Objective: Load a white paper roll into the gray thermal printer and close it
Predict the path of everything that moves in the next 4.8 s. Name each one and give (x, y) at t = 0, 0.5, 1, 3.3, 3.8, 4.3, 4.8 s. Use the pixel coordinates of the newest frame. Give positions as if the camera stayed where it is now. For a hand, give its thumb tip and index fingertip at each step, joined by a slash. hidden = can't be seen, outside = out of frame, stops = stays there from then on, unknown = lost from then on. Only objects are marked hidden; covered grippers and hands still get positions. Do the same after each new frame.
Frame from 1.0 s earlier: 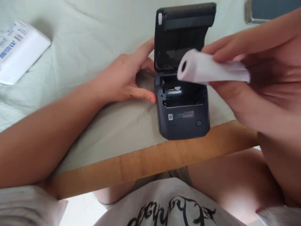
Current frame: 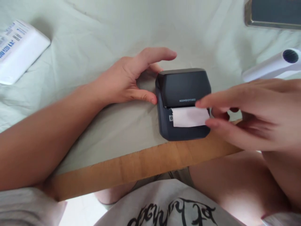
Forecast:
white paper roll with wide core: (272, 66) (272, 66) (272, 66) hidden hidden (199, 86) (185, 101)
left hand: (167, 105)/(179, 58) (162, 104)/(168, 58) (168, 105)/(170, 69) (157, 104)/(164, 50) (158, 106)/(166, 49) (160, 106)/(164, 48) (158, 106)/(164, 47)
right hand: (200, 114)/(192, 113) (214, 101)/(186, 96) (197, 113)/(190, 63) unknown

